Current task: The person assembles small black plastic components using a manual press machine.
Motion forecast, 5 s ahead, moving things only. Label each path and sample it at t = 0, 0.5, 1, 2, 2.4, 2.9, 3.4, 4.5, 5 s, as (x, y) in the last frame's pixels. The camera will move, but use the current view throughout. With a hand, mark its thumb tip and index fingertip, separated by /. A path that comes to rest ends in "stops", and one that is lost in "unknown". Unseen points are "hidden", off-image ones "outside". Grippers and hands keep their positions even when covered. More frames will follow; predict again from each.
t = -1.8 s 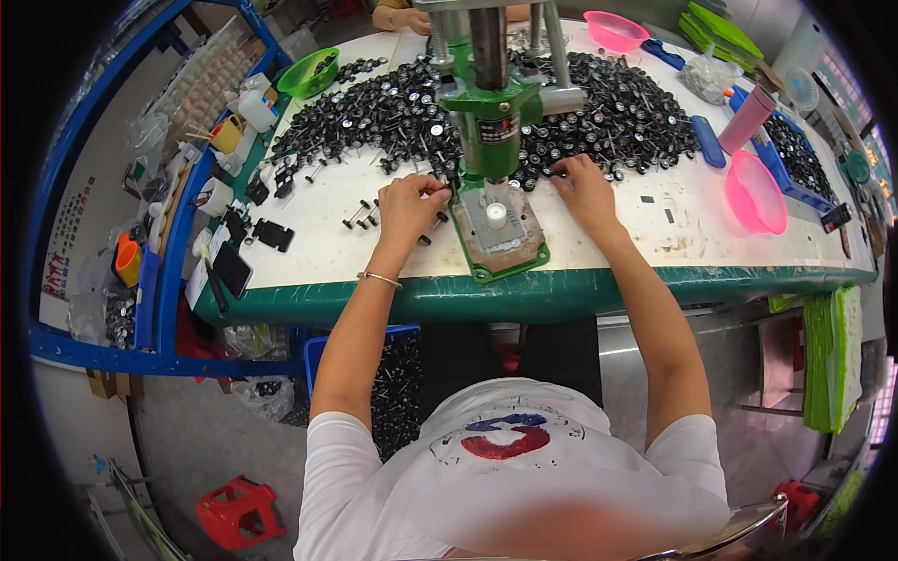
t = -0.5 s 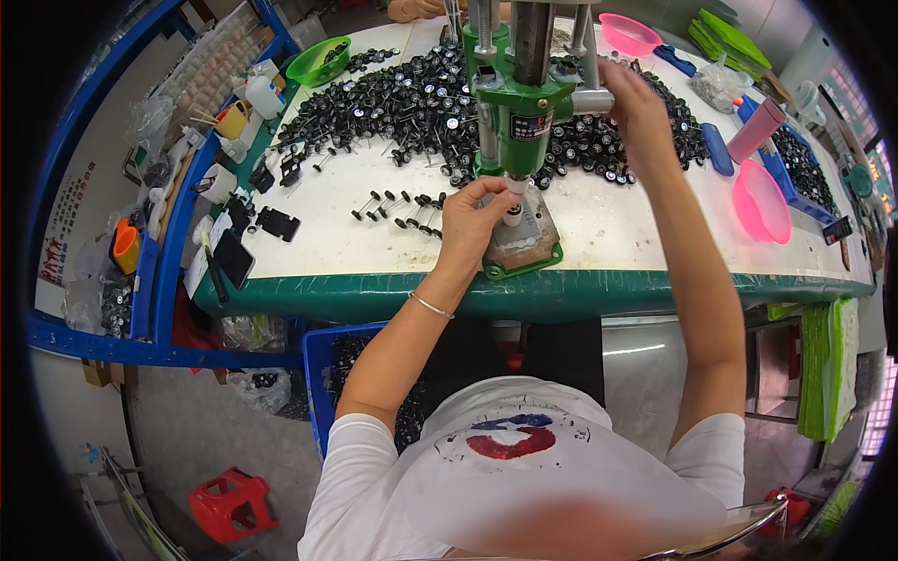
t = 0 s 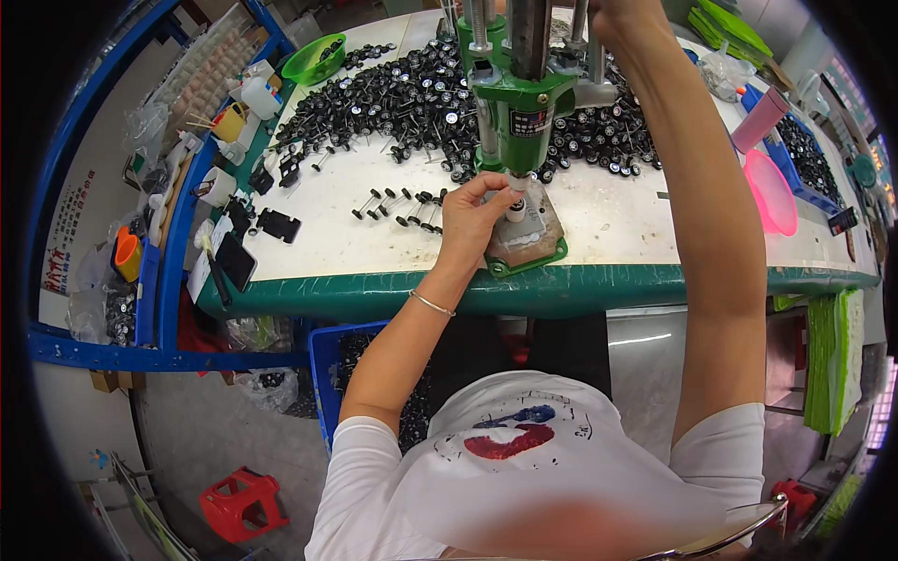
metal press lever with red knob: (598, 31) (691, 52) (591, 22) stops
small black wheel: hidden hidden hidden (555, 167) (551, 162) (515, 200) (596, 170) hidden hidden
metal axle with black wheel: hidden hidden hidden (460, 178) (466, 172) (470, 179) (472, 179) (492, 183) (515, 184)
left hand: (518, 193)/(518, 185) (517, 198)/(516, 190) (499, 178)/(497, 174) (451, 183)/(450, 179) (449, 181)/(455, 169) (472, 187)/(473, 182) (477, 190)/(480, 186) (492, 194)/(494, 188) (522, 195)/(521, 186)
right hand: outside (708, 17)/(699, 60) outside (558, 175)/(558, 167) (562, 166)/(555, 158) (528, 208)/(522, 198) (607, 169)/(605, 157) (518, 212)/(513, 190) (627, 40)/(598, 36)

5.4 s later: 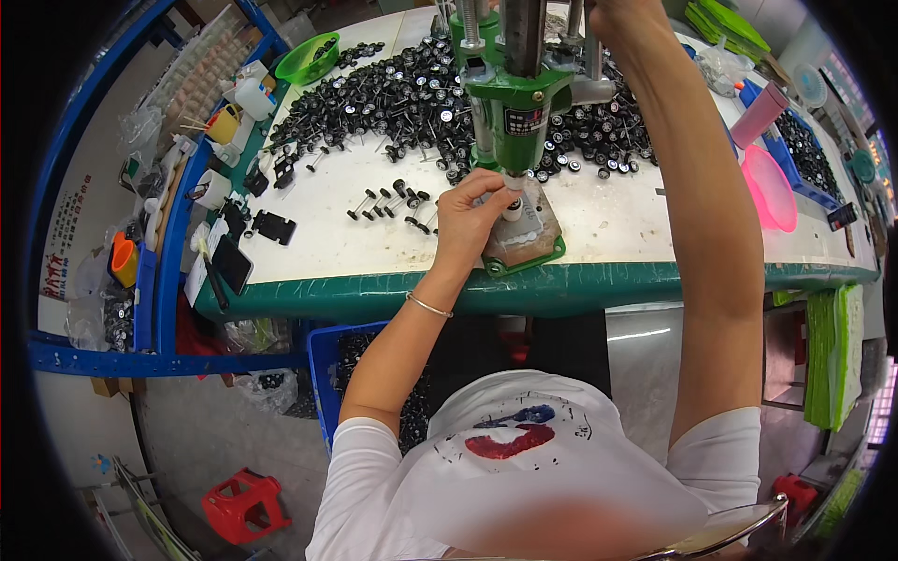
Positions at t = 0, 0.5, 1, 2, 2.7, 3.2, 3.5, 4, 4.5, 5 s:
metal press lever with red knob: (595, 28) (679, 34) (582, 18) stops
metal axle with black wheel: (511, 188) (507, 194) (491, 179) hidden hidden hidden hidden hidden hidden hidden
small black wheel: (514, 205) (510, 207) (496, 197) hidden hidden hidden hidden hidden hidden hidden
bunch of assembled wheel axles: (394, 205) (394, 205) (394, 205) (398, 240) hidden hidden hidden hidden hidden hidden
metal axle with black wheel: hidden hidden hidden hidden hidden (458, 188) (429, 191) (427, 203) (468, 196) (494, 186)
small black wheel: hidden hidden hidden hidden hidden hidden hidden (567, 167) (515, 197) (510, 201)
left hand: (514, 195)/(516, 186) (511, 197)/(513, 192) (482, 180)/(482, 179) (403, 266)/(401, 261) (441, 210)/(433, 207) (452, 194)/(443, 196) (431, 202)/(429, 205) (430, 210)/(432, 207) (470, 205)/(471, 197) (495, 199)/(495, 189)
right hand: outside (721, 12)/(695, 39) outside (641, 166)/(631, 167) (631, 168)/(624, 171) (598, 177)/(597, 167) (587, 182)/(583, 171) (571, 177)/(570, 163) (523, 209)/(519, 194) (513, 211)/(509, 191)

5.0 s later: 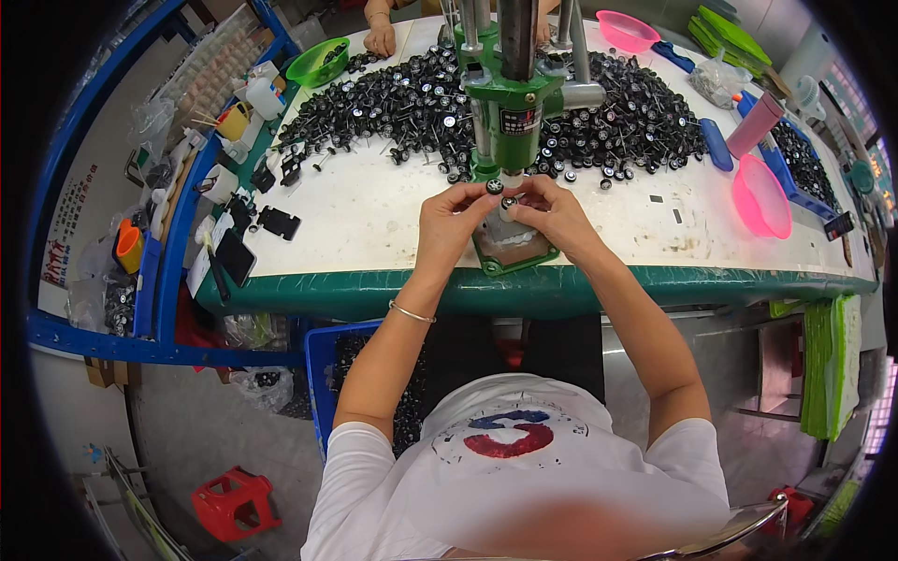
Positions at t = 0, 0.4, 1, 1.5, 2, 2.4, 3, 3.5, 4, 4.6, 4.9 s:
metal press lever with red knob: (578, 31) (578, 31) (594, 36) (660, 41) (581, 31) (582, 33) (582, 33) (582, 33) (582, 33) (584, 33) (634, 38)
metal axle with black wheel: (494, 189) (501, 187) (506, 186) (504, 195) (481, 191) (419, 200) stops
small black wheel: (508, 203) (511, 206) (510, 206) (511, 207) (483, 206) (432, 197) stops
metal axle with black wheel: hidden hidden hidden hidden hidden hidden (411, 168) (464, 189) (505, 188) (508, 189) (509, 194)
small black wheel: hidden hidden hidden hidden hidden hidden (573, 176) (511, 204) stops
left hand: (494, 201)/(494, 192) (515, 196)/(514, 189) (512, 198)/(513, 190) (513, 198)/(513, 193) (485, 193)/(483, 191) (423, 188)/(420, 186) (419, 169)/(417, 166) (459, 196)/(457, 186) (511, 197)/(511, 190) stops
right hand: (511, 213)/(508, 194) (598, 92)/(580, 82) outside (670, 3)/(672, 49) outside (588, 98)/(583, 100) (573, 183)/(572, 172) (516, 212)/(509, 197) (572, 145)/(565, 126) outside outside/(678, 13)

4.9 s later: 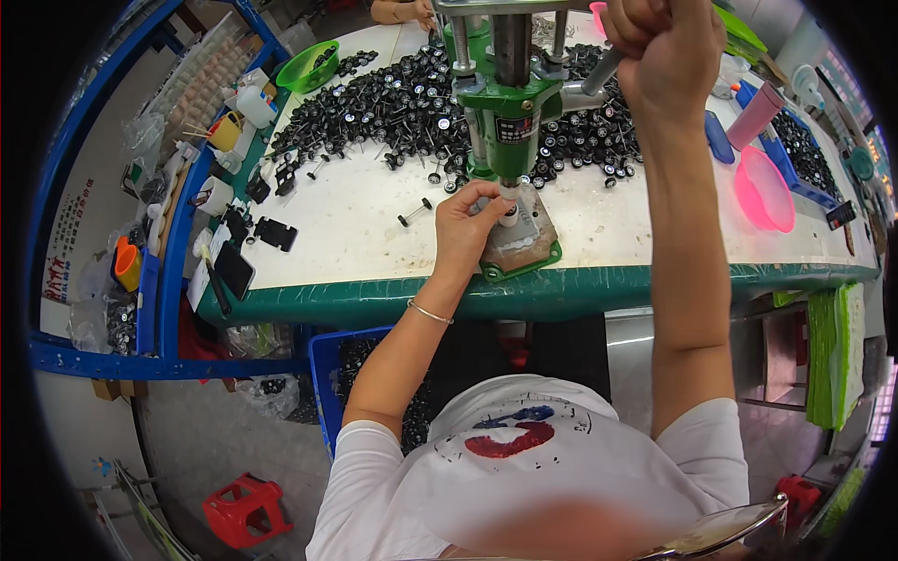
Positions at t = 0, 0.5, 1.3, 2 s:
metal press lever with red knob: (631, 35) (645, 22) (569, 28) (569, 28)
metal axle with black wheel: (507, 198) (510, 194) (441, 208) hidden
small black wheel: (509, 210) (509, 211) (446, 220) (453, 223)
left hand: (509, 204)/(509, 196) (508, 203)/(507, 196) (443, 209)/(445, 202) (439, 190)/(446, 177)
right hand: outside/(678, 8) outside/(652, 5) (568, 138)/(567, 130) (556, 182)/(558, 169)

